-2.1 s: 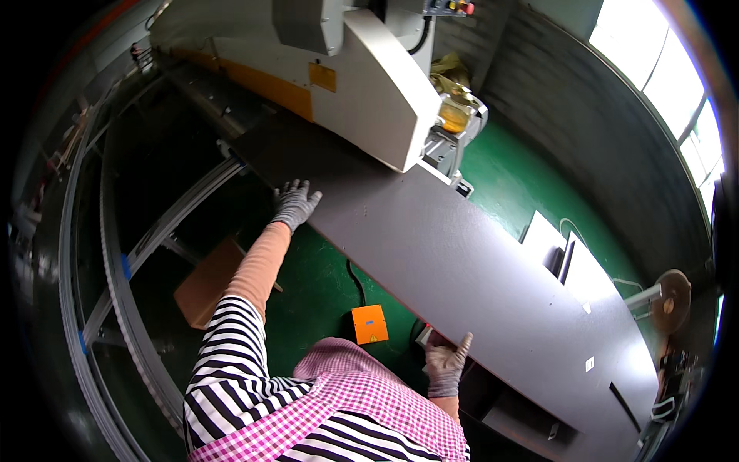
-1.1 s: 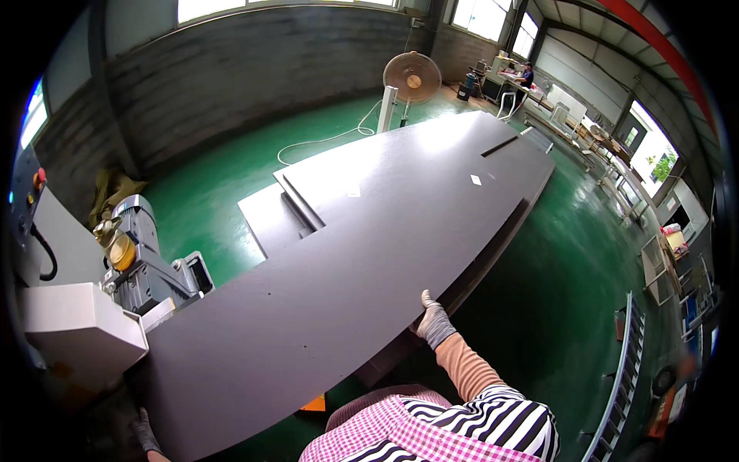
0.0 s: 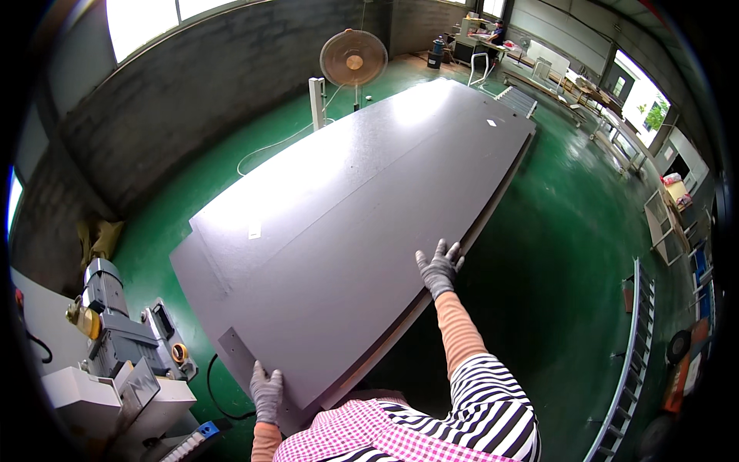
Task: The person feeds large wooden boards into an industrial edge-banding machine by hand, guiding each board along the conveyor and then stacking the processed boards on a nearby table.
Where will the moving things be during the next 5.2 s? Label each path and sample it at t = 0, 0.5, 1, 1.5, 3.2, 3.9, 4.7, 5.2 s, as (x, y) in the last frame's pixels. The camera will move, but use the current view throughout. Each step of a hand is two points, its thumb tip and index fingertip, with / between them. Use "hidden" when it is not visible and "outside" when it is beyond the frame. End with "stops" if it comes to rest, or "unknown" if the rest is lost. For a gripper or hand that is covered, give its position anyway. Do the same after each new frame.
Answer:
long grey wooden board: (404, 225) (358, 250) (334, 331) stops
left hand: (278, 369)/(263, 358) (309, 349)/(281, 341) (288, 405)/(272, 396) (266, 432)/(263, 425) outside outside outside outside
right hand: (418, 254)/(446, 239) (439, 230)/(461, 217) (392, 270)/(406, 253) (304, 324)/(306, 296) (214, 342)/(211, 312) (299, 305)/(314, 277) (326, 319)/(341, 294) (328, 323)/(346, 296)

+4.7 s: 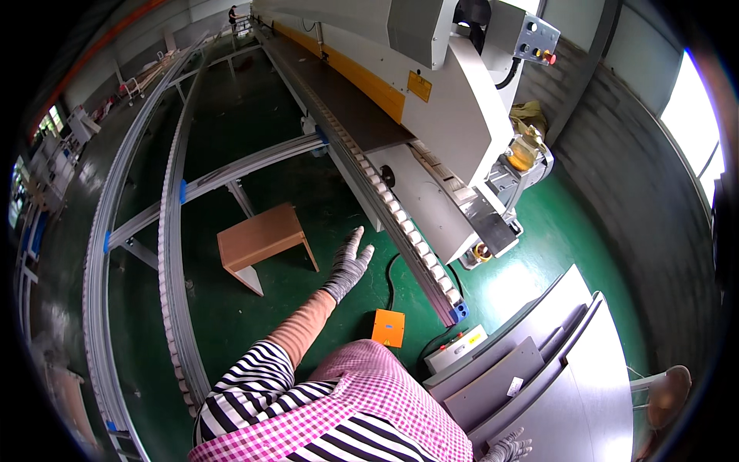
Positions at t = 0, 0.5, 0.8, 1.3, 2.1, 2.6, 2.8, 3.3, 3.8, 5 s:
long grey wooden board: (312, 79) (312, 79) (312, 79) (312, 79) (312, 79) (312, 79) (312, 79) (312, 79) (456, 228) (502, 308)
left hand: (369, 250)/(361, 228) (381, 249)/(375, 228) (382, 245)/(379, 226) (401, 252)/(396, 235) (430, 291)/(435, 266) (441, 306)/(452, 279) (438, 302)/(448, 276) (429, 287)/(432, 259) (427, 286)/(426, 258) (416, 275)/(411, 247)
right hand: (520, 428)/(533, 439) (517, 431)/(530, 442) (508, 432)/(521, 443) (498, 432)/(513, 440) (493, 435)/(506, 443) (490, 438)/(503, 445) (491, 437)/(499, 437) (501, 408)/(510, 401) (496, 392)/(525, 383) (552, 454)/(561, 455)

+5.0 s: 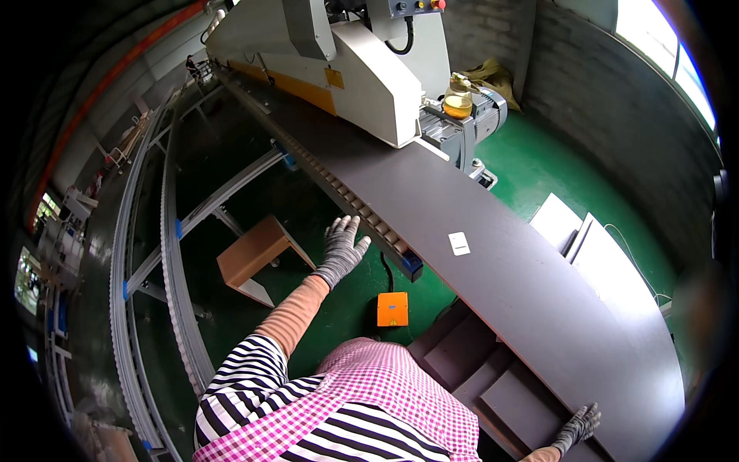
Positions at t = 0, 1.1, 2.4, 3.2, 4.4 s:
long grey wooden board: (491, 260) (498, 261) (582, 345) (618, 365) (618, 365)
small notched grey panel: (460, 352) (460, 352) (460, 352) (460, 352) (439, 308)
left hand: (366, 239)/(355, 215) (295, 154)/(295, 147) (421, 208)/(421, 210) (467, 321)/(459, 307) (419, 304)/(414, 308)
right hand: (583, 407)/(595, 406) (506, 330)/(531, 332) (561, 370)/(576, 387) (546, 384)/(565, 387) (438, 365)/(436, 350)

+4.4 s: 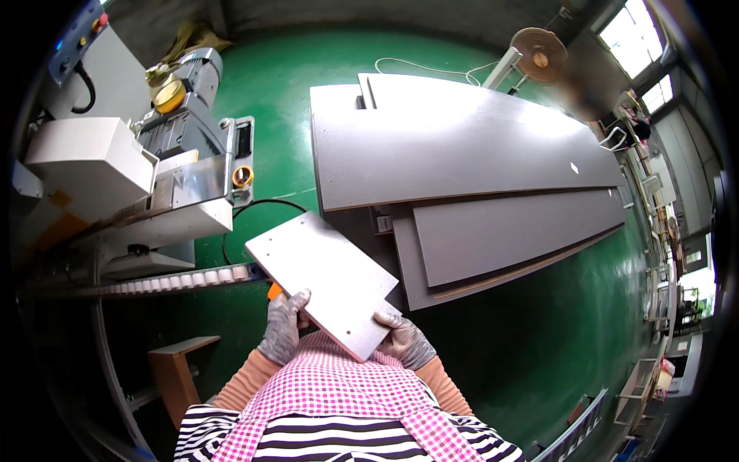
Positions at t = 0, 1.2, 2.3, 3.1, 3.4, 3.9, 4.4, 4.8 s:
small notched grey panel: (323, 281) (461, 157) (459, 139) (466, 155) stops
small notched grey panel: hidden hidden (68, 280) (118, 229) (147, 221) (399, 153) (485, 157) (479, 152)
left hand: (306, 293)/(307, 300) (346, 198)/(325, 181) (326, 294)/(316, 282) (134, 231)/(139, 232) (173, 228)/(173, 228) (366, 245)/(356, 231) (389, 270)/(386, 263) (338, 280)/(341, 272)
right hand: (377, 313)/(360, 302) (456, 202)/(478, 183) (448, 162)/(460, 167) (448, 202)/(448, 195) (413, 204)/(405, 201) (403, 231)/(389, 230) (487, 196)/(482, 196) (469, 187)/(483, 184)

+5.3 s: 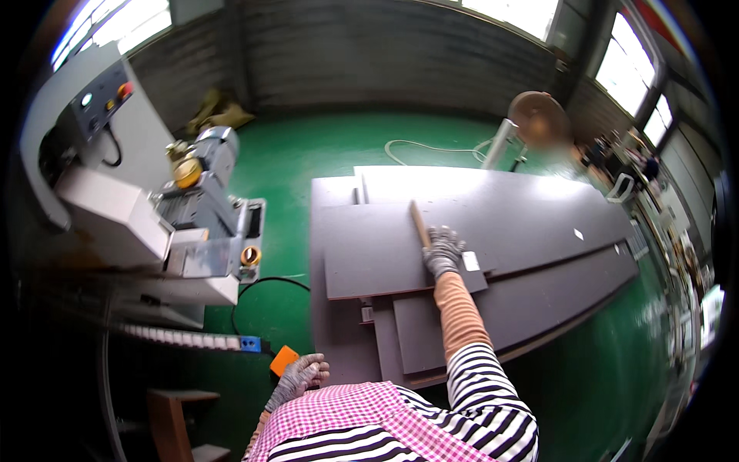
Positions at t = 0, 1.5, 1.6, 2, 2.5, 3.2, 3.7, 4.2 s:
small notched grey panel: (450, 246) (470, 241) stops
small notched grey panel: (455, 240) (476, 237) stops
left hand: (317, 362)/(321, 356) (253, 326)/(247, 323) (252, 327)/(246, 323) (251, 328)/(245, 325) (251, 333)/(247, 328) (241, 332)/(238, 330) (230, 329)/(227, 330) (225, 326)/(220, 329)
right hand: (426, 249)/(433, 228) outside outside outside unknown

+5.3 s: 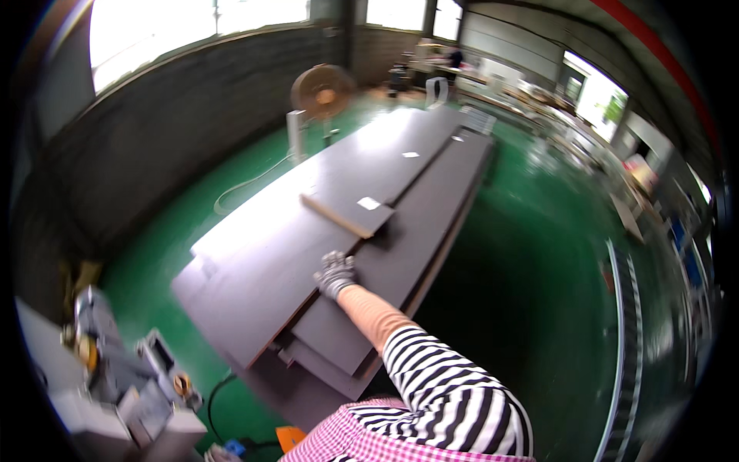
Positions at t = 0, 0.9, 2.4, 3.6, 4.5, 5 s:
left hand: (217, 450)/(213, 447) outside outside outside (212, 437)/(205, 435) (213, 437)/(208, 435)
right hand: (318, 274)/(327, 255) (332, 262)/(343, 244) (327, 269)/(337, 250) (335, 260)/(344, 243) (333, 270)/(344, 251) unknown

